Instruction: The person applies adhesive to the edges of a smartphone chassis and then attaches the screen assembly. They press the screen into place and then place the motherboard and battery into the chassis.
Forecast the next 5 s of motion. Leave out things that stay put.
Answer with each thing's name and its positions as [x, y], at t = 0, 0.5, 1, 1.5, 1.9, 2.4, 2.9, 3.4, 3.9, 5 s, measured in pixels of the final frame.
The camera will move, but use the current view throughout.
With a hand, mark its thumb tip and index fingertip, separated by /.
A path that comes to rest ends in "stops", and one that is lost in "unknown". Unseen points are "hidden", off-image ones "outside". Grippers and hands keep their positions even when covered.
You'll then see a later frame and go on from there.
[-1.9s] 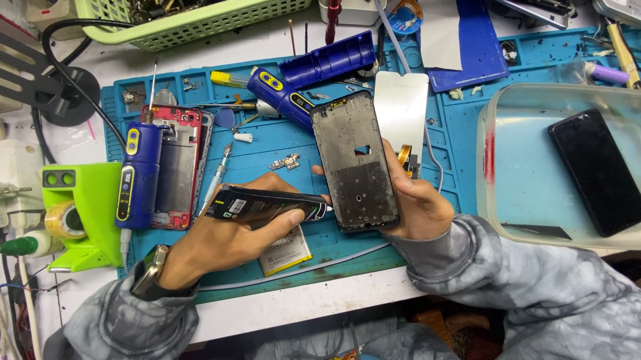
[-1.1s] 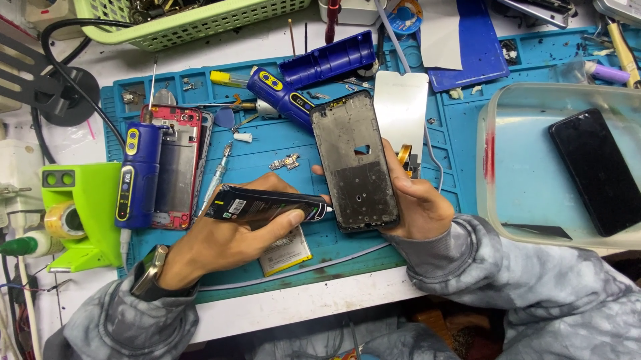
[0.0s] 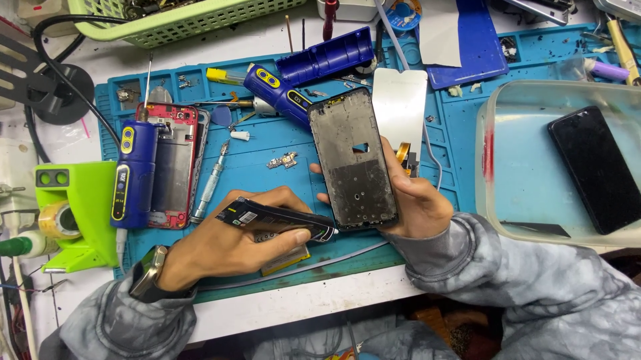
black adhesive tube: [277, 218] [285, 222] [282, 220] [281, 218] [266, 208] [158, 127] [232, 139] [259, 157] [262, 162] [262, 162]
gray and black phone chassis: [353, 160] [352, 161] [351, 160] [352, 160] [351, 161] [351, 163] [348, 169] [346, 172] stops
small white tube cap: [240, 135] [240, 135] [240, 135] [240, 135] [240, 135] [240, 135] [240, 135] [240, 135] [240, 135] [208, 205]
left hand: [308, 235]/[311, 228] [314, 240]/[319, 225] [311, 237]/[314, 225] [311, 235]/[313, 226] [299, 219]/[297, 216] [178, 131]/[176, 114] [226, 141]/[203, 181] [249, 155]/[232, 172] [195, 136]/[197, 143] [205, 214]/[198, 214]
right hand: [397, 179]/[352, 124] [399, 180]/[351, 126] [397, 181]/[352, 124] [397, 180]/[351, 125] [398, 180]/[352, 126] [397, 183]/[349, 125] [393, 184]/[347, 127] [389, 185]/[342, 132] stops

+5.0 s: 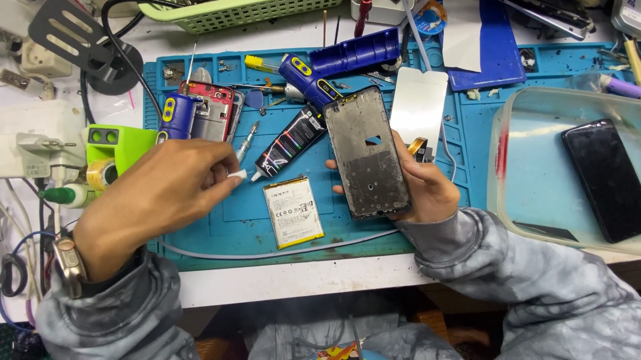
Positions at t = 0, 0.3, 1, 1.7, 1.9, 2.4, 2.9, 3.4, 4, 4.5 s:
small white tube cap: [237, 175] [231, 188] [234, 186] [234, 186] [235, 185] [235, 184] [237, 187] [245, 188] [250, 183] [260, 173]
left hand: [236, 180]/[229, 180] [225, 194]/[216, 197] [231, 192]/[219, 197] [229, 187]/[217, 196] [229, 187]/[218, 195] [233, 189]/[223, 192] [236, 193]/[225, 192] [243, 193]/[228, 195] [248, 188]/[234, 189] [259, 179]/[246, 170]

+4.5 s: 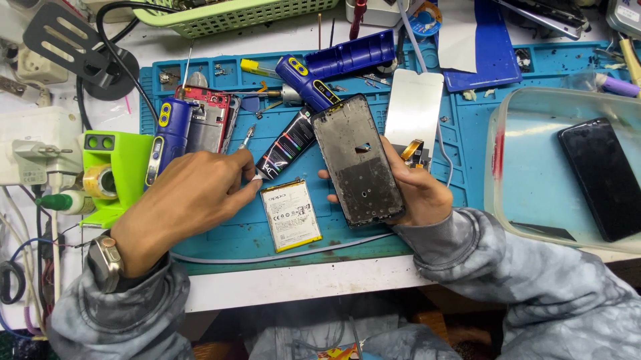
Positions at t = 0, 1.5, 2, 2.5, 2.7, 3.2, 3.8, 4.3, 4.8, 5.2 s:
gray and black phone chassis: [358, 161] [337, 178] [339, 179] [330, 185] [344, 183] [465, 241] [470, 251] [466, 248] [454, 241] [414, 216]
phone screen with silver backing: [413, 117] [413, 117] [413, 117] [413, 117] [413, 117] [413, 117] [413, 117] [423, 126] [413, 111] [352, 71]
left hand: [256, 184]/[243, 175] [240, 124]/[247, 111] [174, 91]/[182, 91] [208, 104]/[206, 103] [226, 110]/[226, 108] [375, 150]/[390, 132] [417, 133]/[408, 100] [443, 150]/[431, 92] [434, 103]/[417, 112] [376, 67]/[366, 58]
right hand: [396, 172]/[353, 126] [398, 168]/[341, 151] [400, 172]/[340, 167] [385, 191]/[336, 187] [409, 195]/[355, 176] [536, 262]/[489, 251] [529, 269]/[485, 256] [520, 270]/[481, 253] [505, 273]/[479, 255] [445, 267]/[426, 222]

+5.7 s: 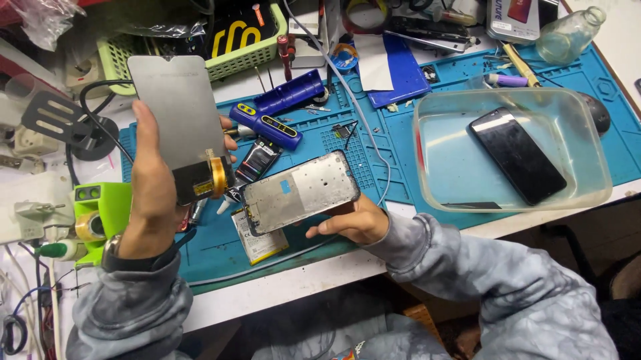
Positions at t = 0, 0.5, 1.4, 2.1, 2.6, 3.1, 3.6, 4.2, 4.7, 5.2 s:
gray and black phone chassis: [301, 193] [281, 189] [294, 188] [305, 178] [316, 175] [290, 193] stops
phone screen with silver backing: [182, 128] [192, 131] [256, 154] [259, 171] [271, 180] [289, 191] stops
left hand: [135, 103]/[214, 102] [196, 163]/[170, 92] [275, 187]/[232, 121] [285, 198]/[244, 136] [290, 202]/[261, 137] [307, 210]/[284, 155] [309, 210]/[285, 154] stops
right hand: [321, 229]/[301, 189] [302, 220]/[282, 194] [304, 219]/[284, 197] [309, 210]/[287, 184] [306, 220]/[293, 207] [306, 225]/[291, 196] [306, 227]/[290, 192] [306, 226]/[291, 201] [305, 226]/[287, 193] [305, 226]/[288, 193]

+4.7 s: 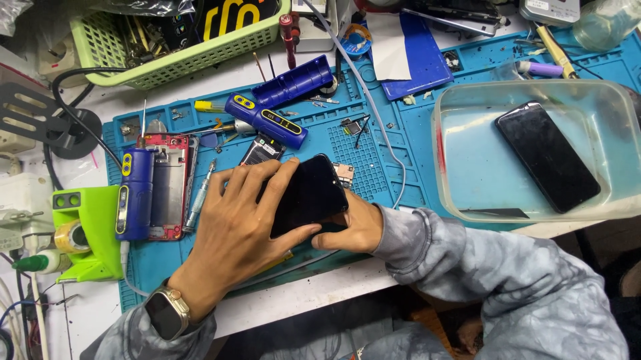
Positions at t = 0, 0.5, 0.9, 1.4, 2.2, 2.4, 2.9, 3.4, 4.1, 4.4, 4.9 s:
gray and black phone chassis: [297, 200] [298, 199] [299, 199] [297, 199] [309, 213] [308, 215] [311, 227] [310, 227] [304, 225] stops
phone screen with silver backing: [297, 198] [298, 197] [299, 197] [298, 198] [309, 213] [308, 215] [311, 229] [309, 231] [302, 231] stops
left hand: [318, 224]/[294, 162] [319, 222]/[296, 162] [318, 221]/[296, 160] [314, 228]/[293, 159] [295, 211]/[284, 203] [292, 212]/[288, 199] [312, 210]/[308, 197] [301, 215]/[298, 205] [284, 212]/[277, 202] stops
right hand: [312, 241]/[291, 202] [312, 241]/[292, 203] [318, 213]/[293, 186] [324, 197]/[300, 189] [310, 224]/[299, 206] [307, 221]/[297, 208] [302, 243]/[308, 234] [299, 248]/[302, 239] [331, 216]/[322, 201] [328, 214]/[322, 198] [329, 214]/[317, 197]

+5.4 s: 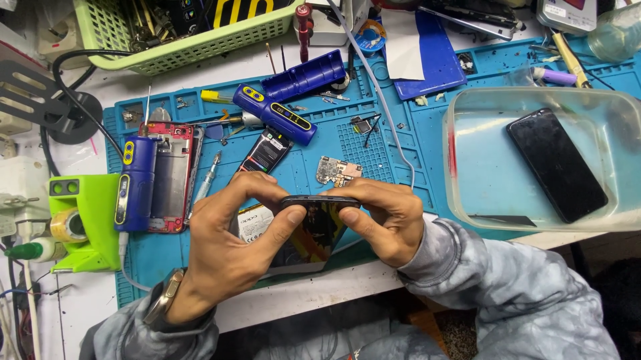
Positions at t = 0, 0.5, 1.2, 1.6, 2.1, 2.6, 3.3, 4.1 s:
gray and black phone chassis: [314, 225] [316, 226] [314, 234] [314, 224] [326, 195] [325, 189] [300, 159] [312, 140]
phone screen with silver backing: [311, 231] [314, 232] [313, 237] [314, 226] [326, 195] [325, 189] [300, 159] [312, 140]
left hand: [298, 208]/[287, 201] [298, 209]/[286, 204] [296, 207]/[287, 206] [285, 187]/[293, 184] [307, 205]/[294, 202] [301, 201]/[291, 200] [278, 172]/[275, 173] [288, 175]/[275, 158]
right hand: [342, 211]/[328, 193] [347, 211]/[335, 199] [344, 210]/[336, 209] [346, 186]/[338, 189] [375, 156]/[365, 157] [371, 159]/[364, 155] [317, 217]/[317, 207] [326, 189]/[332, 192]

